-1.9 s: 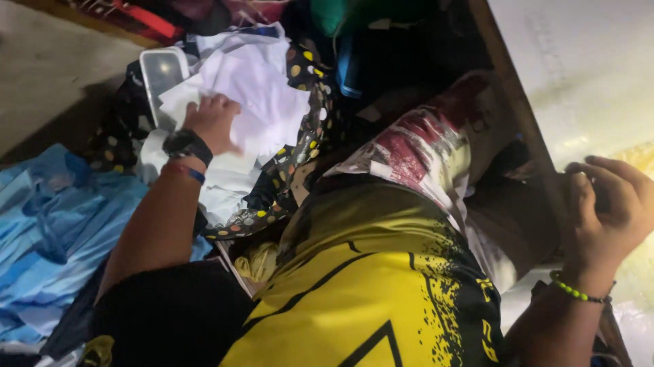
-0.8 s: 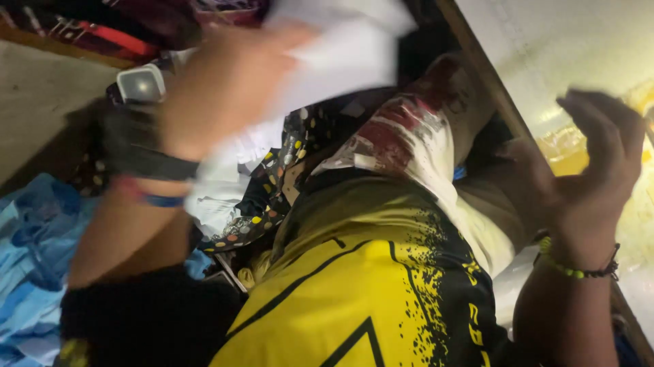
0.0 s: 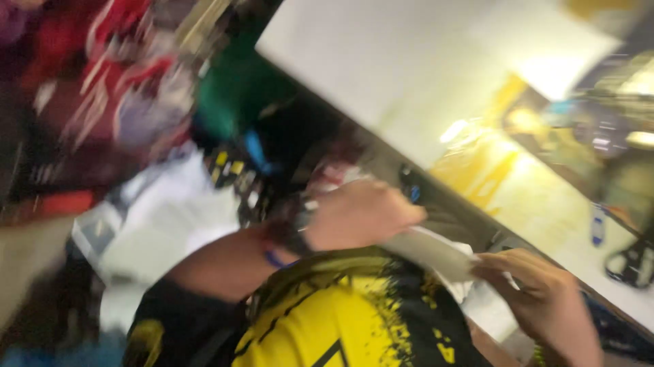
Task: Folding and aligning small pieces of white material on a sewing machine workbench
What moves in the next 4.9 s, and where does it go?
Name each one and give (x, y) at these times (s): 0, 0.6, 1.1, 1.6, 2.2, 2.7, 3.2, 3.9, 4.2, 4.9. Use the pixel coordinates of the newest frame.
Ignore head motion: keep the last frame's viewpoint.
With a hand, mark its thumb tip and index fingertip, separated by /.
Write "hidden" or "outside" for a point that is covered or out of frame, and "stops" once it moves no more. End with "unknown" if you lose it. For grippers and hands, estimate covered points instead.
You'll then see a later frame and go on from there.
white fabric piece: (431, 252) (459, 143) (476, 147) (471, 145) (472, 144) (476, 147) (483, 139) (484, 131) (485, 129) (484, 123)
left hand: (397, 221)/(396, 224) (473, 99)/(497, 81) (499, 124)/(507, 111) (467, 130)/(485, 90) (470, 128)/(484, 89) (512, 142)/(523, 126) (511, 139)/(534, 108) (520, 129)/(541, 100) (523, 128)/(543, 99) (523, 126)/(545, 95)
right hand: (477, 275)/(473, 268) (494, 172)/(497, 185) (496, 163)/(522, 137) (496, 163)/(520, 133) (492, 162)/(521, 133) (498, 163)/(526, 132) (508, 152)/(533, 127) (618, 162)/(627, 152) outside outside

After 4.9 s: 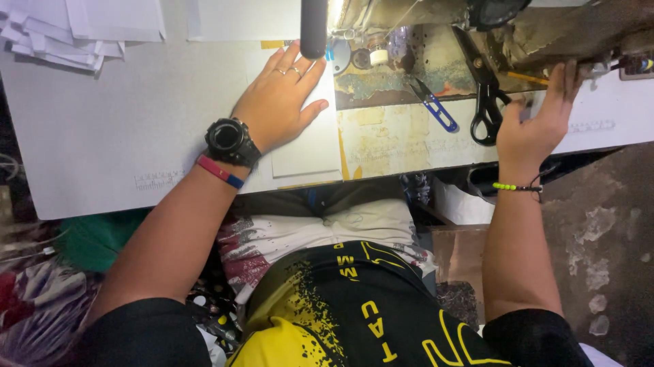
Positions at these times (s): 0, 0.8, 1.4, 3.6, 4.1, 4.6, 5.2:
white fabric piece: (299, 118) (295, 108) (296, 105) (282, 11) (278, 16) (266, 48) (287, 96)
left hand: (325, 102)/(323, 62) (282, 177)/(266, 105) (312, 145)/(313, 126) (306, 39)/(315, 20) (306, 46)/(318, 27) (308, 59)/(296, 19) (270, 84)/(256, 56)
right hand: (530, 102)/(564, 66) (334, 188)/(332, 165) (332, 191)/(332, 168) outside unknown

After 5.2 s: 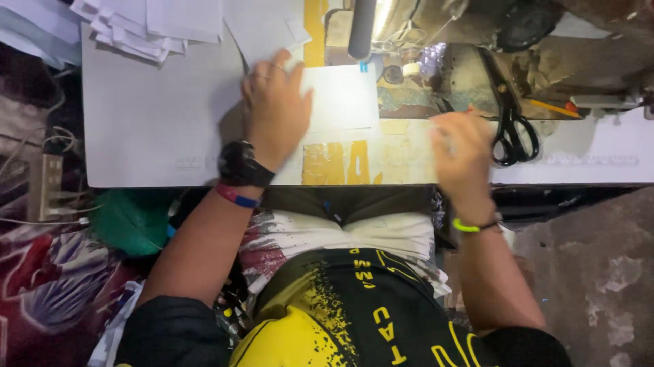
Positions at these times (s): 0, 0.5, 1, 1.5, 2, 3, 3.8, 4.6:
white fabric piece with folded hem: (266, 29) (265, 31) (264, 33) (260, 13) (189, 69) (192, 131) (187, 27) (187, 27)
blue thread snips: (450, 110) (458, 126) (461, 128) (462, 145) (457, 156) (248, 105) (467, 122) (470, 125)
right hand: (435, 129)/(433, 125) (462, 136)/(468, 123) (460, 138)/(468, 126) (457, 150)/(462, 138) (458, 153)/(457, 146) (261, 98)/(250, 115) (454, 131)/(472, 114) (342, 165)/(351, 132)

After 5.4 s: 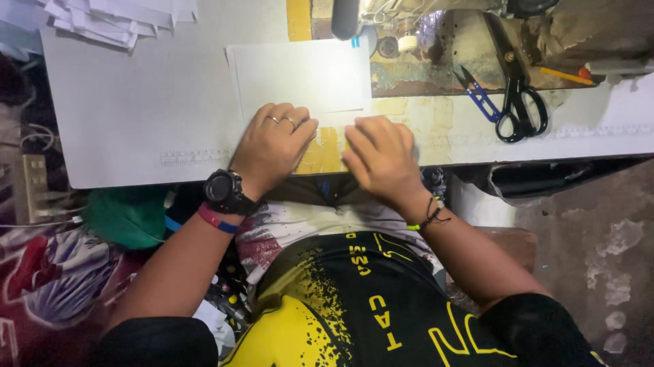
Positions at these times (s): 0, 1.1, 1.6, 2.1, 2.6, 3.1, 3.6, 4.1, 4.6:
left hand: (316, 131)/(311, 126) (323, 122)/(314, 128) (324, 122)/(315, 123) (320, 117)/(316, 122) (320, 121)/(319, 123) (311, 109)/(311, 114) (345, 109)/(343, 113) (334, 113)/(344, 110) (335, 112)/(347, 108)
right hand: (343, 155)/(346, 131) (356, 130)/(356, 118) (358, 124)/(360, 122) (359, 122)/(360, 121) (361, 119)/(357, 121) (361, 100)/(364, 102) (364, 98)/(366, 101) (363, 121)/(361, 113) (366, 126)/(363, 113)

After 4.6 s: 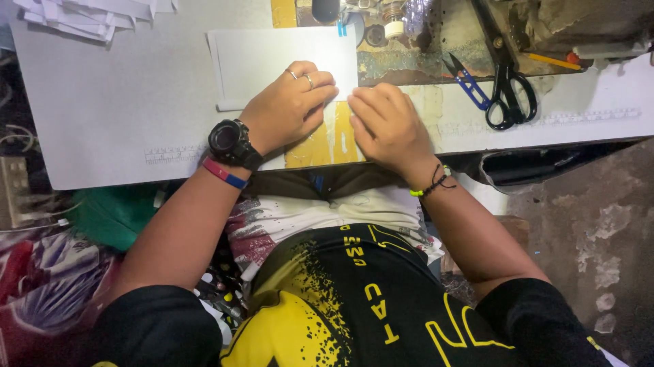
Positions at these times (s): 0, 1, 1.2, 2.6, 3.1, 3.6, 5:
white fabric piece: (285, 65) (282, 63) (281, 56) outside outside (278, 33) (313, 89)
left hand: (322, 101)/(335, 95) (327, 104)/(340, 92) (323, 97)/(340, 82) (323, 39)/(321, 43) (324, 44)/(334, 40) (330, 57)/(329, 35) (344, 123)/(336, 67)
right hand: (354, 113)/(350, 101) (345, 114)/(346, 98) (344, 107)/(349, 91) outside unknown

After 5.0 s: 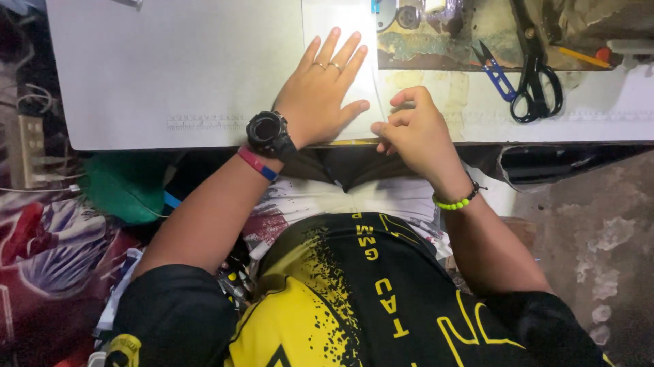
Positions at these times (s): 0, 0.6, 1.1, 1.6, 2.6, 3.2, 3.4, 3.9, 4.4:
left hand: (369, 101)/(365, 43) (370, 118)/(363, 55) (372, 120)/(376, 89) (369, 119)/(366, 105) (371, 104)/(371, 71) (372, 115)/(367, 65) (372, 117)/(368, 65) (369, 120)/(364, 68) (368, 119)/(366, 73)
right hand: (375, 127)/(394, 109) (382, 129)/(399, 114) (379, 134)/(386, 127) (402, 135)/(392, 128) (382, 147)/(374, 130) (384, 147)/(376, 129) (383, 149)/(376, 129) (381, 144)/(376, 124) (382, 140)/(376, 123)

